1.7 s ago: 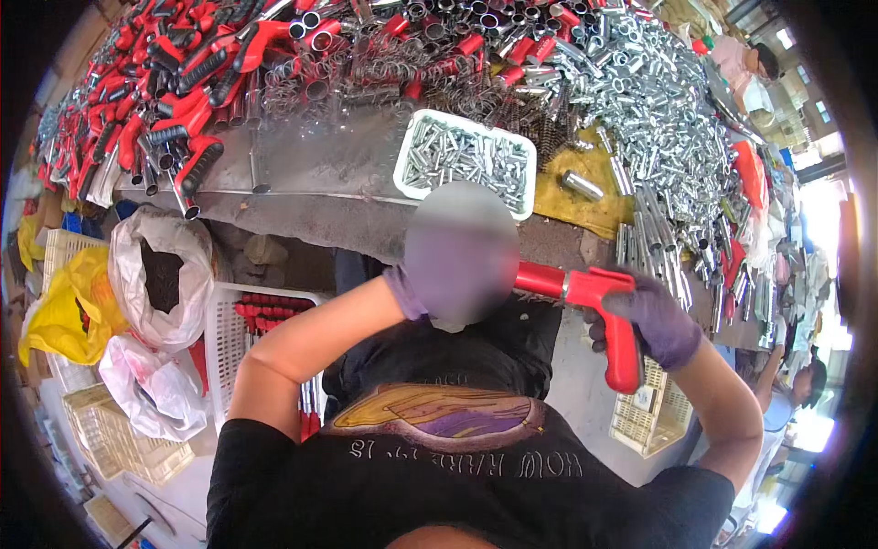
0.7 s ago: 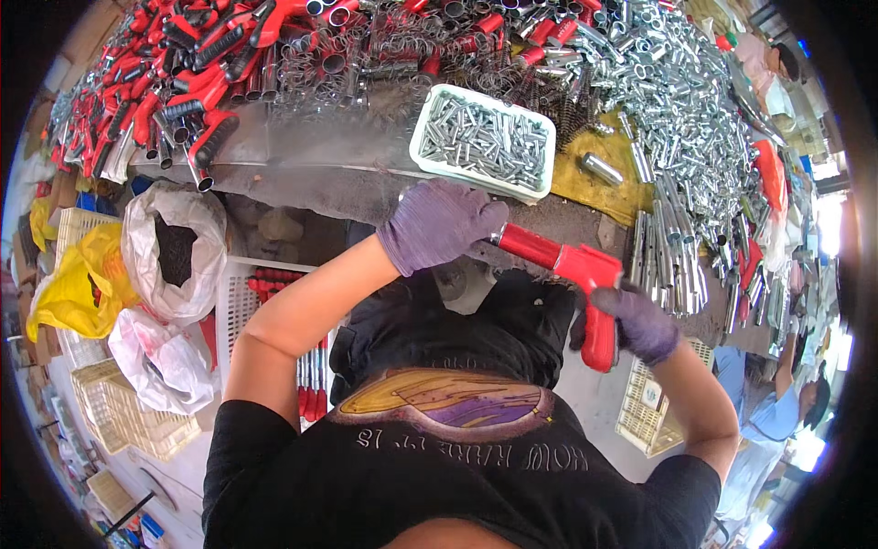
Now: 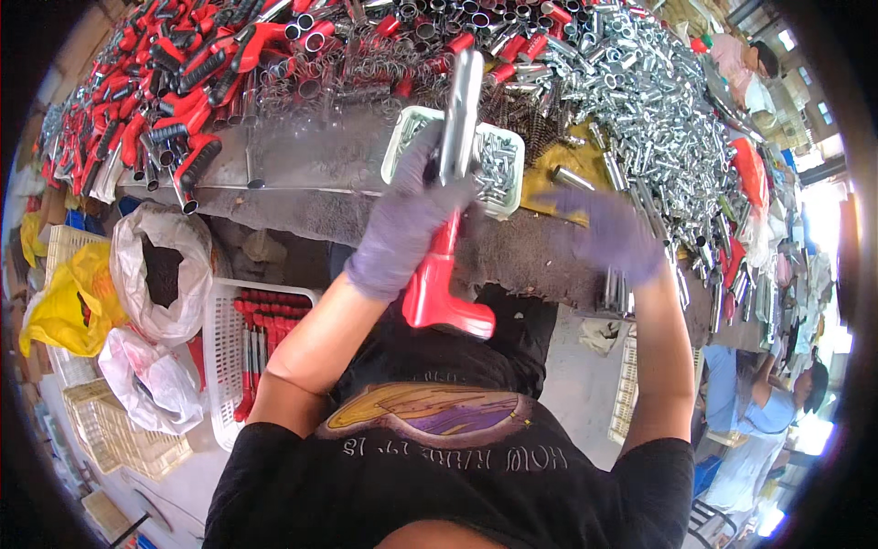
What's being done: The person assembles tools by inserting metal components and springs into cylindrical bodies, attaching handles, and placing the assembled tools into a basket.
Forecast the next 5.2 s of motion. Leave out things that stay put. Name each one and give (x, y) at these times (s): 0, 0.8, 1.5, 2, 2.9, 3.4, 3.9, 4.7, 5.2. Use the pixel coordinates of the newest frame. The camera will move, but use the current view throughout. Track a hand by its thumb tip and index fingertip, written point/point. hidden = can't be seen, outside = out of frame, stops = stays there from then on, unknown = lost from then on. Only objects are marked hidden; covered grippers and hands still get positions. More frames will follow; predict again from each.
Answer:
red-handled nail gun tool: (447, 213) (485, 253) (483, 261) (493, 267) (479, 314) (491, 323) (473, 323) hidden hidden
narrow steel nozzle rod: hidden (537, 216) (538, 223) (488, 235) (380, 262) hidden hidden hidden hidden
steel muzzle cap: hidden hidden (590, 82) (539, 247) (395, 272) (449, 304) (431, 307) hidden hidden
left hand: (455, 173)/(448, 145) (507, 267)/(508, 256) (504, 272)/(498, 250) (513, 284)/(509, 262) (451, 304)/(436, 296) (470, 316)/(481, 315) (473, 324)/(475, 331) (492, 350)/(496, 335) (455, 318)/(464, 314)
right hand: (555, 234)/(549, 194) (526, 234)/(535, 206) (599, 97)/(596, 90) (553, 251)/(549, 229) (507, 342)/(509, 278) (494, 350)/(494, 320) (472, 343)/(473, 318) (461, 320)/(468, 300) (441, 300)/(449, 278)

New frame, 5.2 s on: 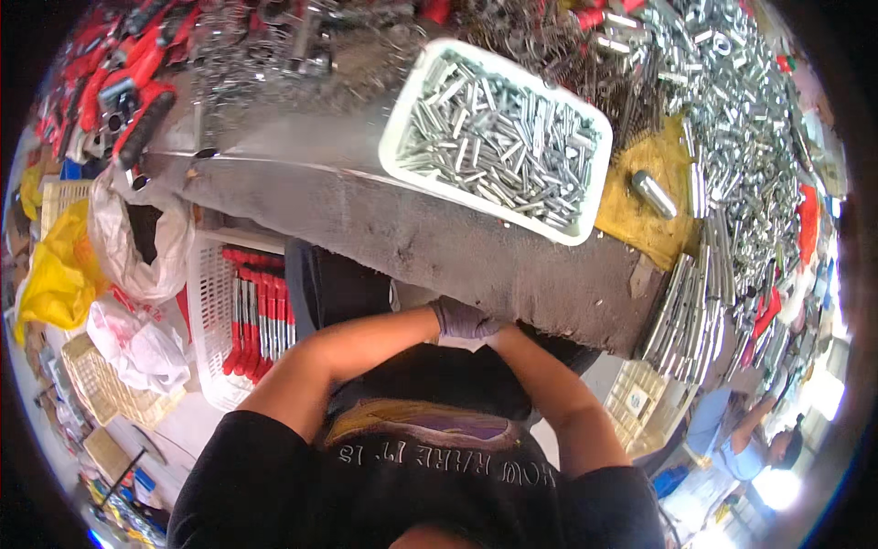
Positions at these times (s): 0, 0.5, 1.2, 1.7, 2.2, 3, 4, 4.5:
red-handled nail gun tool: hidden (521, 331) (280, 371) (234, 310) (213, 310) (237, 316) stops
slim steel inner tube: hidden hidden hidden hidden hidden hidden (735, 268) (511, 248)
steel muzzle cap: hidden (473, 227) (271, 362) hidden hidden hidden hidden hidden
left hand: (476, 296)/(487, 296) (456, 188)/(464, 192) (319, 360)/(319, 337) (277, 275)/(266, 259) (281, 257)/(263, 229) (265, 247)/(244, 234) (604, 318)/(613, 287) (517, 243)/(553, 236)
right hand: (466, 278)/(481, 256) (565, 365)/(542, 372) (309, 358)/(323, 355) (369, 328)/(388, 314) (361, 333)/(373, 322) (505, 365)/(514, 327) (744, 245)/(747, 221) (622, 53)/(626, 44)

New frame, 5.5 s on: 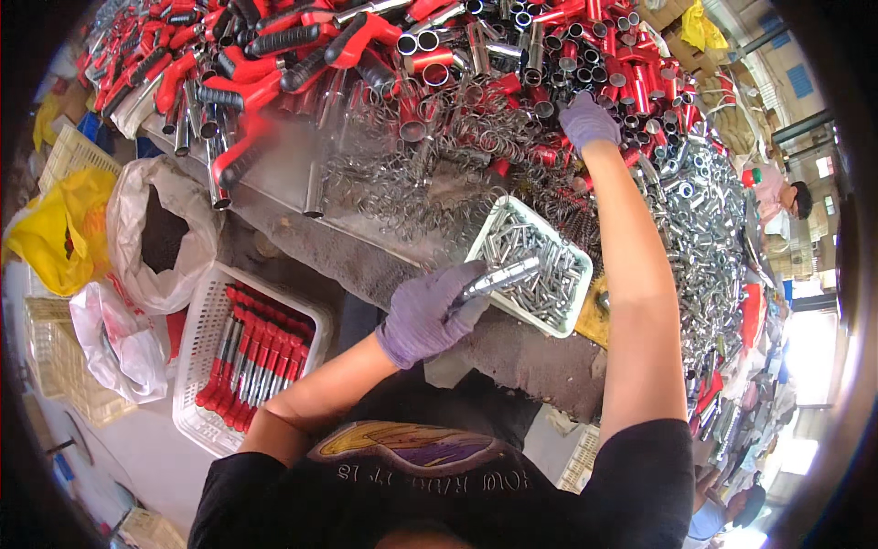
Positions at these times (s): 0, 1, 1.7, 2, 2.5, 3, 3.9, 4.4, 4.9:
slim steel inner tube: (497, 280) (516, 324) (497, 394) (491, 405) (468, 425) (470, 404) (449, 375) (454, 366) (498, 341)
chrome outer barrel: hidden (603, 279) (523, 367) (528, 384) (517, 386) (505, 369) (485, 325) (486, 338) (549, 330)
left hand: (482, 301)/(479, 265) (499, 346)/(490, 329) (508, 396)/(521, 375) (511, 413)/(525, 401) (474, 394)/(516, 396) (490, 392)/(507, 379) (463, 353)/(477, 353) (478, 371)/(478, 331) (519, 364)/(531, 317)
right hand: (564, 101)/(583, 105) (657, 246)/(643, 236) (547, 323)/(540, 322) (561, 352)/(544, 342) (555, 345)/(534, 340) (532, 329)/(530, 321) (499, 346)/(506, 332) (494, 366)/(502, 347) (582, 309)/(577, 281)

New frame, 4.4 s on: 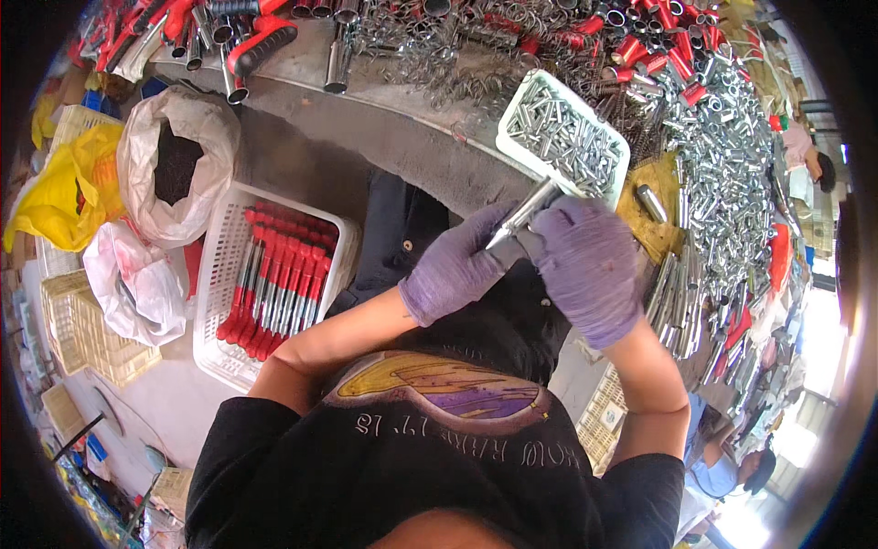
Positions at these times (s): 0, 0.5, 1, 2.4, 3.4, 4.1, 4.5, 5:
slim steel inner tube: (494, 243) (543, 212) hidden hidden hidden hidden hidden hidden
chrome outer barrel: (530, 209) (598, 202) (599, 169) (535, 171) (541, 167) (522, 165) (518, 160) (529, 172)
red metal sleeve: hidden hidden (668, 65) (581, 166) (590, 156) (572, 156) (564, 151) (616, 187)
coil spring: hidden hidden hidden (635, 103) (632, 130) (614, 117) (601, 111) (628, 164)
left hand: (522, 246)/(519, 207) (566, 237)/(577, 188) (582, 195)/(581, 161) (557, 204)/(542, 155) (561, 204)/(564, 151) (549, 199)/(553, 149) (554, 199)/(552, 141) (571, 204)/(578, 147)
right hand: (539, 240)/(549, 215) (635, 162)/(626, 140) (656, 57)/(662, 55) (626, 95)/(624, 88) (656, 137)/(654, 126) (645, 128)/(643, 109) (609, 126)/(595, 92) outside

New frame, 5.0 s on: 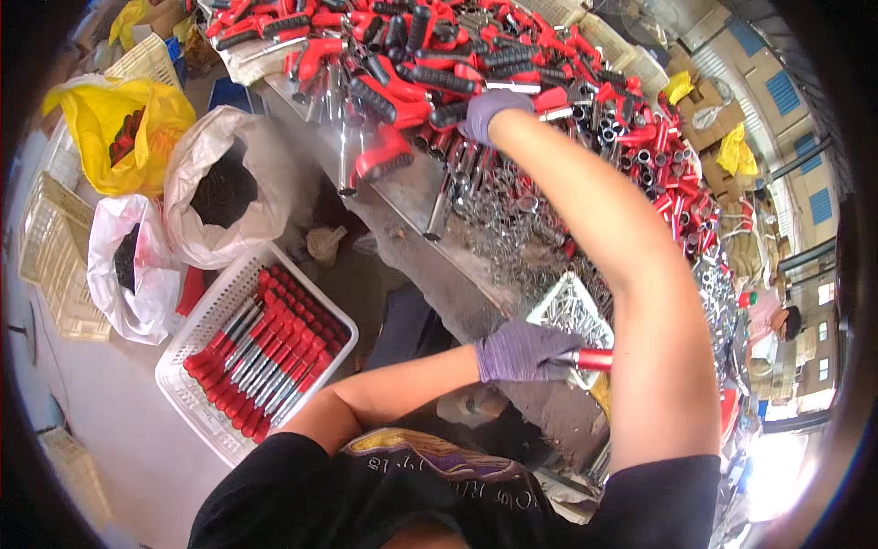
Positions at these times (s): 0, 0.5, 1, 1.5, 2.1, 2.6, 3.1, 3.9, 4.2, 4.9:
chrome outer barrel: (536, 342) (538, 351) (541, 358) (539, 363) (537, 371) (522, 392) (539, 380) (522, 401) (596, 316) (561, 384)
red metal sleeve: (594, 360) (592, 355) (574, 371) (572, 377) (565, 386) (546, 407) (562, 403) (542, 424) (591, 389) hidden
coil spring: (608, 349) (610, 368) (612, 383) hidden hidden hidden hidden hidden hidden hidden
red and black pistol-grip handle: (497, 103) (632, 128) (704, 390) (633, 412) (618, 410) (597, 434) (597, 448) (575, 465) (593, 456) (487, 410)
narrow steel nozzle rod: hidden hidden hidden hidden hidden hidden (655, 379) (655, 379) (655, 379) (626, 360)
left hand: (560, 369)/(573, 329) (560, 376)/(575, 340) (539, 379)/(548, 348) (540, 383)/(550, 356) (543, 398)/(558, 371) (523, 410)/(535, 389) (529, 385)/(547, 367) (523, 403)/(526, 390) (594, 344)/(593, 310) (549, 411)/(549, 393)
right hand: (452, 122)/(467, 114) (668, 166)/(671, 141) (698, 406)/(715, 360) (630, 425)/(635, 395) (606, 427)/(614, 396) (580, 440)/(591, 417) (592, 460)/(592, 443) (558, 492)/(565, 471) (592, 471)/(592, 432) (637, 342)/(639, 338)

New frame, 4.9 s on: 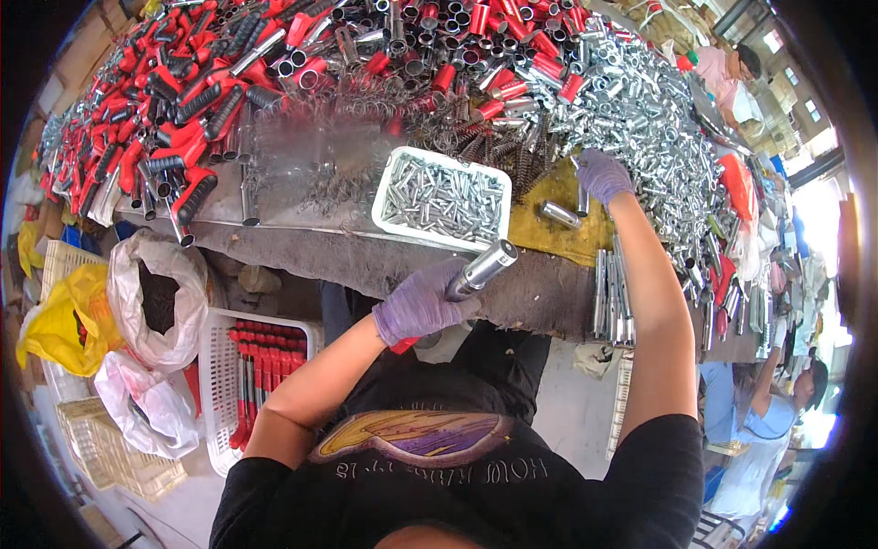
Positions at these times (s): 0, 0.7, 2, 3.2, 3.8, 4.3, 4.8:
chrome outer barrel: (481, 269) (492, 267) (479, 288) (464, 310) (447, 351) (438, 346) (436, 348)
red and black pistol-grip handle: (407, 339) hidden (381, 306) (392, 311) (482, 376) (473, 368) (471, 373)
narrow steel nozzle rod: (583, 196) (510, 251) (523, 261) (498, 302) hidden hidden hidden
steel muzzle cap: hidden hidden (508, 272) (477, 307) (430, 340) (424, 337) (424, 338)
left hand: (480, 306)/(475, 285) (487, 292)/(490, 289) (484, 312)/(489, 281) (478, 331)/(475, 309) (464, 356)/(471, 362) (459, 355)/(464, 370) (459, 362)/(465, 373)
right hand: (585, 171)/(587, 166) (521, 242)/(516, 227) (533, 262)/(522, 239) (465, 334)/(478, 262) (471, 389)/(472, 365) (461, 381)/(464, 356) (461, 385)/(462, 359)

